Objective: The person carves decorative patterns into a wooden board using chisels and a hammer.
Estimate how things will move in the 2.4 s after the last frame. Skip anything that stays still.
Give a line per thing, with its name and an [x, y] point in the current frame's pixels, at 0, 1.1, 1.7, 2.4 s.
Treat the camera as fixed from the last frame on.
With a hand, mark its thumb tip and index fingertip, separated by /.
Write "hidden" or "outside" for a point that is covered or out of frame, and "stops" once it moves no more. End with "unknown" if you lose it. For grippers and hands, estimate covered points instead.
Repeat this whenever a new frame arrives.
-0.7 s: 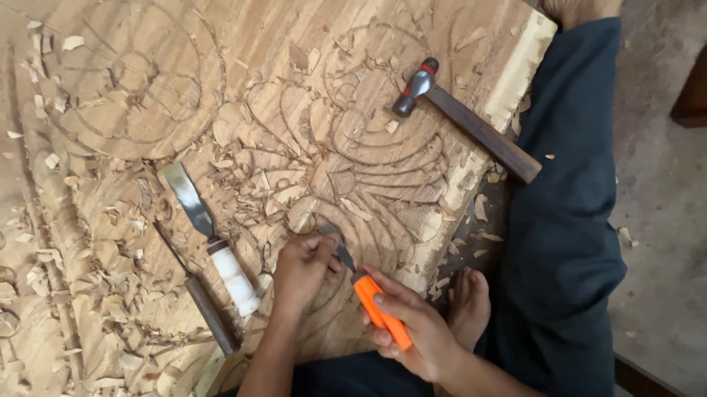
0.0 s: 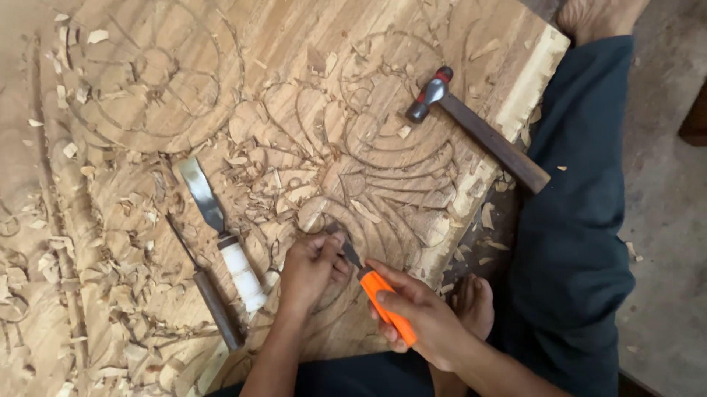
orange-handled chisel: [373, 283] [404, 232] [397, 282] [425, 272]
left hand: [336, 235]/[346, 245] [304, 225]/[331, 237] [342, 263]/[347, 248] [368, 264]/[371, 244]
right hand: [380, 296]/[368, 263] [413, 256]/[391, 218] [397, 305]/[397, 261] [415, 297]/[433, 254]

